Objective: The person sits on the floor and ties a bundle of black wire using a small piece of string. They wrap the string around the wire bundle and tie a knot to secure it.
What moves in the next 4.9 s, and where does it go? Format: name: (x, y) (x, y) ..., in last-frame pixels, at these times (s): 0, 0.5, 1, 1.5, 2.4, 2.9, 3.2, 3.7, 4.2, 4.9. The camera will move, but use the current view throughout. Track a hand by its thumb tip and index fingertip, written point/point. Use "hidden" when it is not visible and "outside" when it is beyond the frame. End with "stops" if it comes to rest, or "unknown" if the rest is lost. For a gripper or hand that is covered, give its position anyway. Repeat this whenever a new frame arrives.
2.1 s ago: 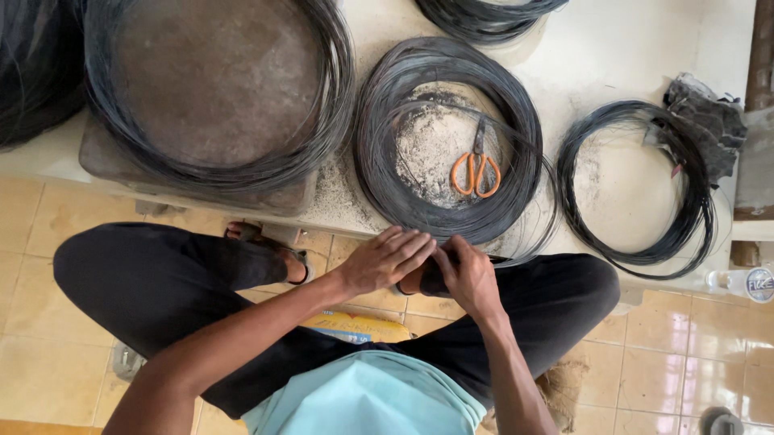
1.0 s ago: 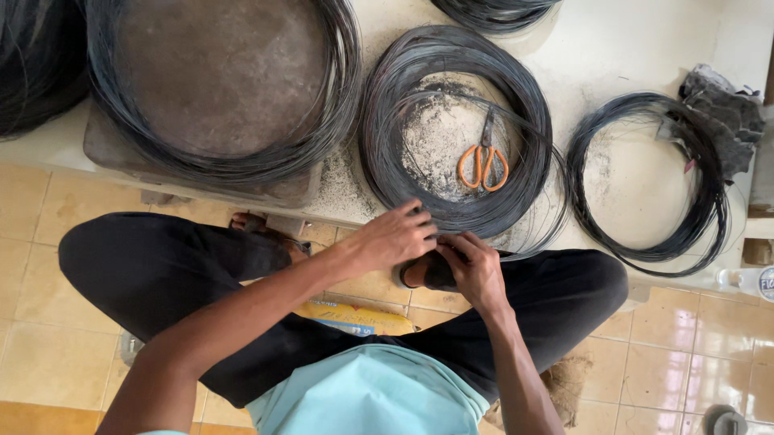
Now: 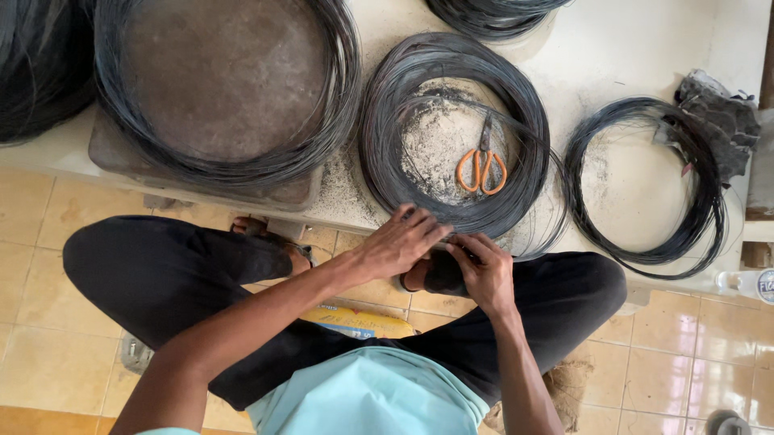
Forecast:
thin loop of black wire strands: (480, 180) (479, 179) (479, 180) (481, 178) (482, 178) (481, 179) (480, 180) (478, 181) (473, 180) (505, 164)
left hand: (427, 254)/(442, 233) (424, 245)/(438, 240) (436, 237)/(445, 218) (437, 230)/(438, 217) (425, 236)/(426, 230) (424, 245)/(428, 231) (424, 241)/(427, 237) (415, 245)/(424, 241) (413, 242)/(413, 239) (421, 255)/(419, 252)
right hand: (446, 245)/(449, 241) (444, 248)/(445, 242) (446, 248)/(446, 244) (447, 246)/(449, 242) (447, 247)/(451, 243) (445, 249)/(449, 244) (444, 250)/(446, 245) (435, 253)/(436, 249) (510, 245)/(561, 242) (594, 217)/(573, 221)

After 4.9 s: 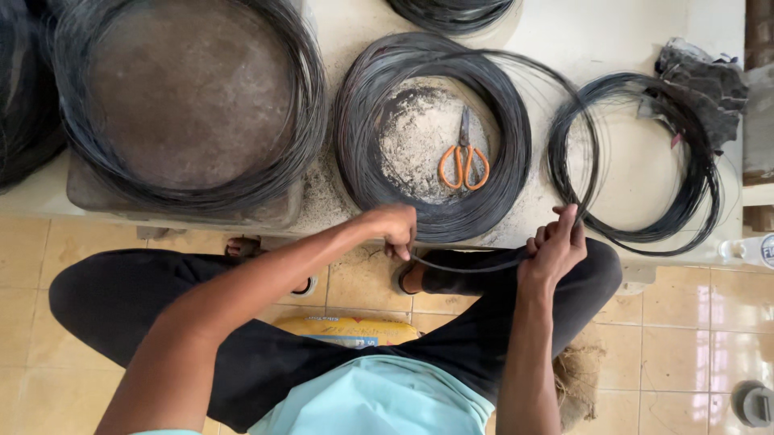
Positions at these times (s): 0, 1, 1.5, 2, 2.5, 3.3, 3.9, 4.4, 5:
thin loop of black wire strands: (481, 161) (526, 107) (541, 92) (394, 52) (172, 91) hidden hidden hidden hidden
left hand: (409, 261)/(407, 257) (363, 133)/(286, 87) (383, 132)/(376, 116) (205, 117)/(209, 116) (20, 118)/(6, 107) (103, 181)/(95, 141) (335, 263)/(338, 244) (344, 256)/(349, 246) (341, 254)/(343, 252)
right hand: (575, 206)/(555, 212) (676, 235)/(644, 261) (693, 170)/(655, 202) (563, 85)/(562, 106) (302, 95)/(314, 66) (321, 135)/(343, 92) (375, 229)/(353, 225) (383, 225)/(354, 232) (382, 232)/(357, 232)

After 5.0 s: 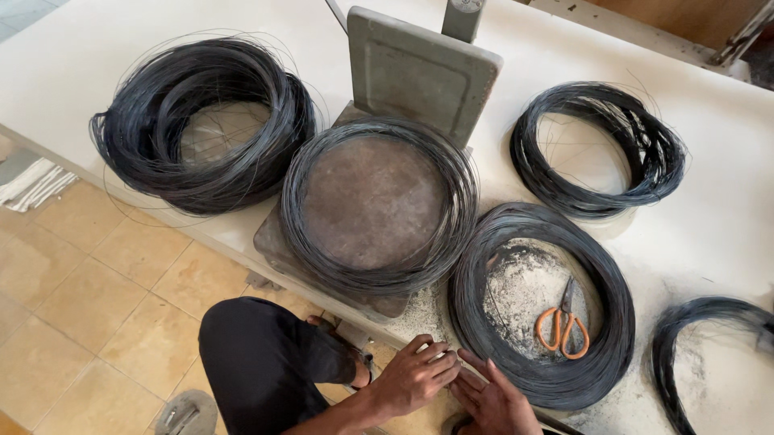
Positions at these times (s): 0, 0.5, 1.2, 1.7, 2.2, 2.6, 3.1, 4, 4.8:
left hand: (452, 368)/(455, 366) (448, 367)/(463, 364) (486, 319)/(499, 307) (465, 351)/(464, 347) (500, 335)/(518, 328) (498, 337)/(499, 333) (473, 346)/(474, 344) (445, 366)/(455, 369) (482, 379)/(495, 393)
right hand: (489, 361)/(460, 352) (496, 383)/(479, 366) (569, 373)/(574, 362) (528, 356)/(537, 343) (522, 352)/(525, 351) (520, 366)/(523, 355) (526, 395)/(527, 391) (566, 393)/(563, 368) (590, 398)/(558, 400)

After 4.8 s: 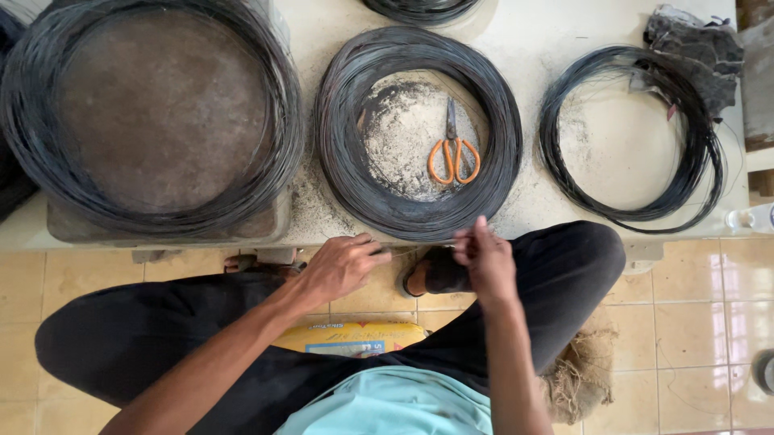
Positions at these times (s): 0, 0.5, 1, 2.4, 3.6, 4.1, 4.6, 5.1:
large loose coil of black wire: (151, 106) (151, 106) (151, 106) (165, 132) (144, 139) (162, 140) (153, 151) (137, 161)
short thin tie string: (435, 247) (463, 226) (420, 210) (284, 195) (289, 202) (289, 223) (288, 221) (279, 222)
left hand: (371, 256)/(388, 262) (371, 259)/(388, 253) (299, 208)/(236, 157) (262, 221)/(256, 200) (271, 221)/(251, 228) (273, 223)/(258, 203) (262, 233)/(247, 220) (241, 220)/(228, 211)
right hand: (478, 219)/(454, 233) (496, 208)/(468, 223) (430, 198)/(414, 229) (298, 158)/(272, 186) (275, 188)/(307, 185) (286, 229)/(294, 240) (283, 234)/(285, 236) (258, 225)/(246, 217)

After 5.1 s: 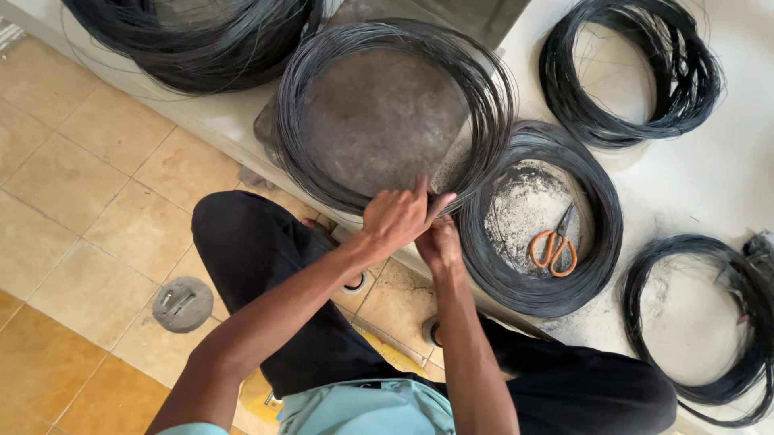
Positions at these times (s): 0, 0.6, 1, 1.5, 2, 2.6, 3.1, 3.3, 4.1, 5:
left hand: (449, 202)/(423, 189) (449, 236)/(433, 197) (435, 227)/(428, 203) (433, 223)/(430, 211) (430, 226)/(426, 214) (430, 205)/(423, 207) (437, 205)/(435, 206) (431, 208)/(428, 209) (449, 213)/(450, 202) (440, 201)/(438, 200)
right hand: (416, 210)/(415, 200) (423, 224)/(421, 223) (429, 237)/(425, 232) (450, 240)/(442, 240) (450, 223)/(446, 229) (440, 216)/(437, 215) (430, 223)/(431, 223) (439, 225)/(440, 225) (440, 213)/(457, 205) (433, 214)/(434, 210)

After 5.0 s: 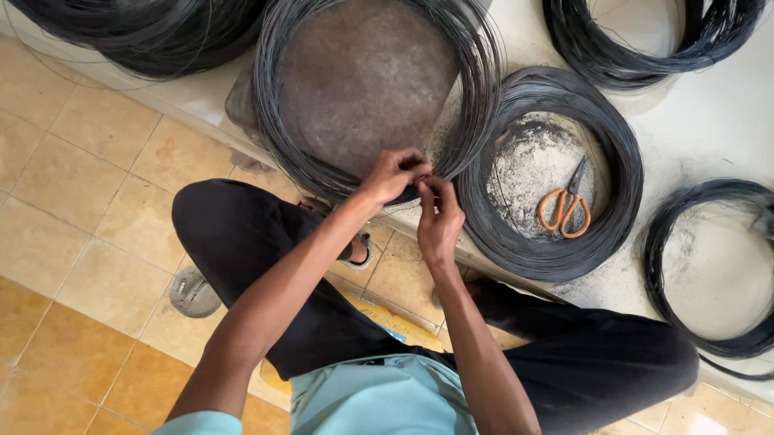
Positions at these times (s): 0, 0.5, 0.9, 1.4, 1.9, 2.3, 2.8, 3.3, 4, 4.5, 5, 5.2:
short thin tie string: (424, 176) (426, 177) (426, 179) (431, 177) (432, 176) (426, 179) (436, 175) (413, 187) (422, 192) (415, 202) (425, 185) (422, 177)
left hand: (431, 170)/(429, 169) (423, 157)/(424, 160) (417, 150)/(419, 154) (427, 141)/(424, 141) (421, 147)/(420, 146) (410, 172)/(416, 178) (430, 178)/(438, 173) (408, 175)/(412, 169) (416, 185)/(405, 212) (436, 187)/(433, 186) (421, 191)/(425, 188) (416, 186)/(426, 171)
right hand: (423, 186)/(423, 181) (435, 183)/(423, 188) (448, 192)/(437, 198) (451, 187)/(444, 192) (457, 183)/(449, 187) (441, 163)/(440, 163) (444, 179)/(443, 167) (415, 189)/(414, 190) (428, 191)/(419, 212) (424, 202)/(407, 211) (430, 179)/(427, 185) (419, 177)/(419, 177)

